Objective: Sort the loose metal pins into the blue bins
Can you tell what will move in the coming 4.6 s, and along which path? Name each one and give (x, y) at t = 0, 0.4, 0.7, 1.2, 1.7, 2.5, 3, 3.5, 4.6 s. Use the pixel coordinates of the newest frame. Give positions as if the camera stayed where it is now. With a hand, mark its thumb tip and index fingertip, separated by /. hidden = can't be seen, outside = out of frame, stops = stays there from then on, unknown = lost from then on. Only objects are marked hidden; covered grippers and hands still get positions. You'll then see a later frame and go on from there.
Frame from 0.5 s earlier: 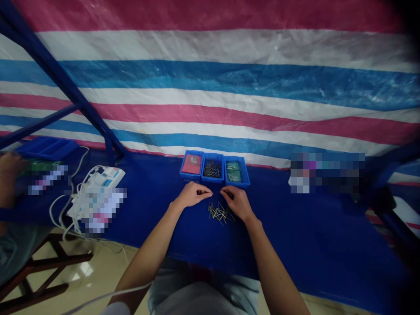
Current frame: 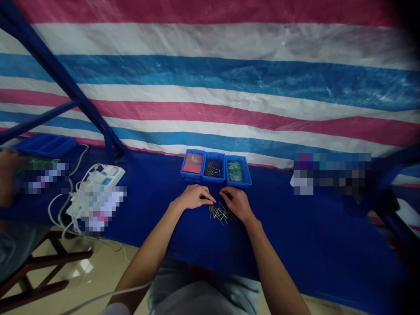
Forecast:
thin metal pin: hidden hidden hidden (211, 206) (210, 196) (215, 191) stops
left hand: (213, 203)/(216, 201) (213, 204)/(214, 203) (213, 204)/(214, 202) (210, 208)/(211, 204) (211, 195)/(211, 195) (215, 191)/(214, 192) (216, 192)/(215, 193) (215, 191)/(214, 193) (215, 192)/(215, 196)

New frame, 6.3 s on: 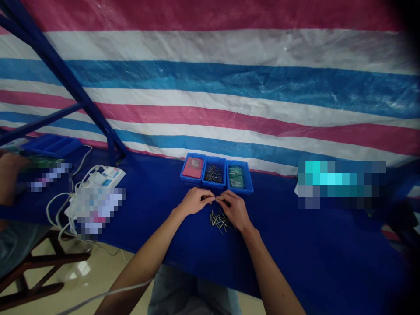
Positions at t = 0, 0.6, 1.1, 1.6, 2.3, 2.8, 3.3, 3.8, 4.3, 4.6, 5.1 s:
left hand: (214, 199)/(216, 201) (214, 197)/(214, 200) (214, 196)/(214, 200) (213, 194)/(215, 199) (218, 194)/(217, 199) stops
right hand: (217, 199)/(215, 201) (217, 198)/(215, 199) (218, 197)/(215, 199) (220, 196)/(216, 198) (221, 194)/(219, 197) (221, 196)/(217, 198) (226, 195)/(222, 196) (221, 197)/(218, 198) (222, 197)/(217, 198) (221, 196)/(217, 199) (219, 198)/(216, 190)

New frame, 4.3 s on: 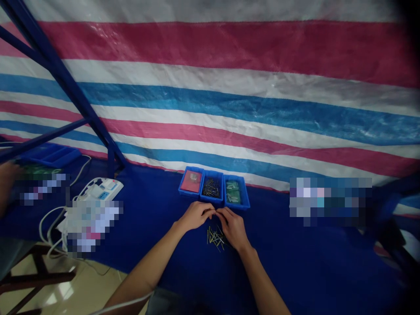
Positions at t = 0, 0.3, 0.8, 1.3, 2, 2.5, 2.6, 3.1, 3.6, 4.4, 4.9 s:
right hand: (219, 213)/(214, 213) (218, 212)/(214, 215) (216, 213)/(214, 205) (219, 212)/(213, 213) (220, 212)/(216, 218) (220, 212)/(216, 214) (221, 212)/(217, 214) (219, 213)/(214, 216) (218, 213)/(214, 216) (220, 212)/(220, 221) (221, 211)/(217, 215)

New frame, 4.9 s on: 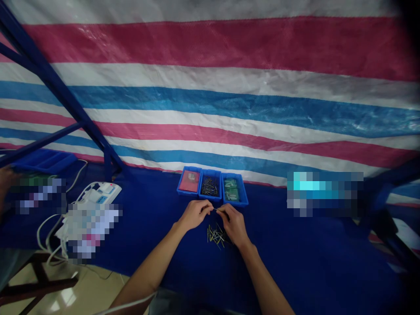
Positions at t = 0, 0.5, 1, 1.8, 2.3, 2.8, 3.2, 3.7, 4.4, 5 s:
thin metal pin: (215, 209) (215, 207) (203, 194) (207, 194) hidden hidden hidden hidden hidden hidden
thin metal pin: hidden hidden hidden hidden hidden (218, 225) (218, 219) (217, 212) stops
left hand: (212, 207)/(212, 213) (212, 205)/(212, 210) (202, 195)/(203, 194) (205, 197)/(207, 194) (215, 213)/(216, 212) (215, 214)/(216, 215) (216, 218)/(217, 215) (214, 211)/(213, 213) stops
right hand: (220, 210)/(216, 213) (220, 209)/(219, 213) (220, 208)/(219, 212) (217, 211)/(218, 215) (220, 216)/(221, 221) (219, 226)/(222, 228) (221, 220)/(220, 222) (220, 215)/(217, 213) (220, 214)/(215, 213) (218, 215)/(213, 214)

